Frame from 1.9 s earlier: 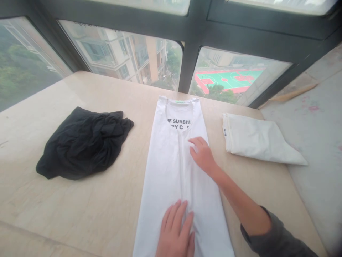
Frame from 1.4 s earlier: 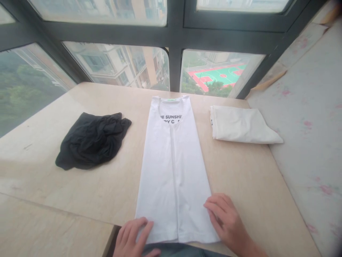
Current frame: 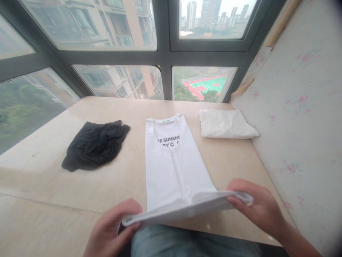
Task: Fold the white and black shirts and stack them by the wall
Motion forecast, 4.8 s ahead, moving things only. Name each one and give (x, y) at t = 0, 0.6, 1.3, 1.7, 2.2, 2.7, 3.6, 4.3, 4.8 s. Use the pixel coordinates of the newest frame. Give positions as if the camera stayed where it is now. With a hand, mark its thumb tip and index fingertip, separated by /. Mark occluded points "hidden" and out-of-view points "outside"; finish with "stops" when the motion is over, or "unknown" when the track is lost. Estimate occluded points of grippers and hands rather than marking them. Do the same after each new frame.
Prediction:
white printed sleeveless shirt: (175, 171) (174, 159) (172, 160) (174, 164) (174, 166) (175, 166) (177, 168) (176, 173) (187, 176)
left hand: (138, 221)/(139, 218) (150, 154)/(148, 148) (149, 196)/(141, 185) (147, 202)/(143, 193) (148, 214)/(160, 205) (139, 208)/(151, 200) (150, 151)/(148, 147) (154, 178)/(155, 177) (165, 173)/(158, 168)
right hand: (228, 196)/(227, 195) (195, 143)/(192, 138) (210, 177)/(208, 172) (211, 188)/(208, 180) (213, 210)/(198, 203) (216, 197)/(205, 193) (195, 140)/(192, 132) (203, 167)/(201, 163) (219, 168)/(215, 164)

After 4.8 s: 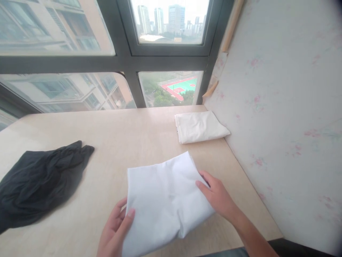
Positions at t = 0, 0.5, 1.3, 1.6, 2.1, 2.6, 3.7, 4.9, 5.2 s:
white printed sleeveless shirt: (166, 200) (199, 110) (201, 129) stops
black sleeveless NICE shirt: (40, 182) (40, 182) (40, 182) (37, 184) (132, 195) (164, 203) (151, 212) (152, 214) (151, 218)
left hand: (135, 209)/(131, 198) (173, 116)/(171, 114) (119, 163)/(118, 156) (66, 189)/(63, 184) (162, 213)/(165, 199) (149, 208)/(145, 197) (120, 225)/(118, 212) (130, 246)/(139, 238) outside
right hand: (198, 181)/(194, 175) (228, 102)/(226, 98) (171, 182)/(165, 181) (165, 192)/(161, 195) (178, 196)/(175, 182) (199, 195)/(198, 183) (194, 181)/(194, 174) (193, 181)/(189, 176) (177, 194)/(171, 185)

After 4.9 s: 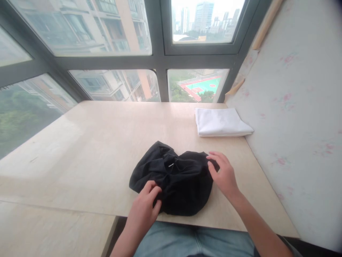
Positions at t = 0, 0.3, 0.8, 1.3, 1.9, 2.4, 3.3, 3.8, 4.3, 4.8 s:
black sleeveless NICE shirt: (174, 180) (171, 184) (174, 178) (176, 181) (176, 178) (193, 178) (187, 178) (188, 183) (183, 183) (180, 181)
left hand: (155, 198)/(161, 196) (164, 213)/(161, 213) (171, 187)/(165, 173) (153, 186)/(150, 175) (122, 173)/(122, 165) (182, 169)/(185, 169) (210, 209)/(212, 202) (202, 209)/(197, 214) (207, 226)/(210, 210) (228, 187)/(230, 182)
right hand: (209, 163)/(206, 159) (195, 171)/(189, 164) (182, 211)/(173, 189) (210, 160)/(207, 161) (219, 157)/(216, 154) (243, 146)/(242, 145) (241, 168)/(234, 159) (239, 167)/(237, 165) (236, 170)/(231, 164) (217, 238)/(210, 227)

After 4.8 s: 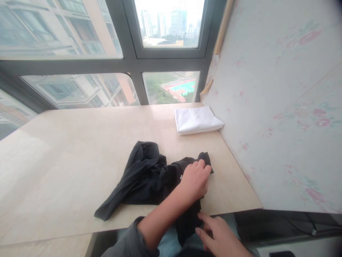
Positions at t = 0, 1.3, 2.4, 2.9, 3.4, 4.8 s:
black sleeveless NICE shirt: (159, 182) (166, 171) hidden (119, 113) (147, 152) (142, 153)
left hand: (205, 178)/(207, 174) (151, 136)/(155, 136) unknown
right hand: (198, 228)/(193, 220) (216, 173)/(219, 177) unknown

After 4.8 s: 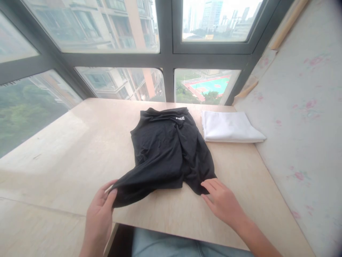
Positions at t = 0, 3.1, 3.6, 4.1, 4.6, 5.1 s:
black sleeveless NICE shirt: (168, 153) hidden (162, 155) (163, 160) (163, 164) (162, 165)

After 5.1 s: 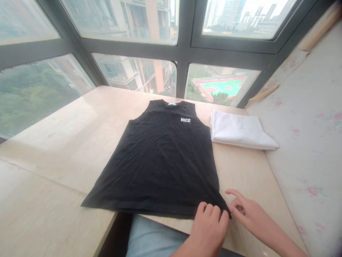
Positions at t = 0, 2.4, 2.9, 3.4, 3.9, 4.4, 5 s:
black sleeveless NICE shirt: (166, 158) (163, 159) (167, 155) (167, 149) (167, 142) (167, 142) (165, 146)
left hand: (228, 229)/(226, 218) (186, 202)/(187, 189) unknown
right hand: (231, 206)/(224, 195) (191, 126)/(190, 123) (207, 112)/(202, 109) (202, 104)/(199, 105) (199, 106)/(197, 104) (196, 106)/(197, 104) (187, 120)/(186, 116)

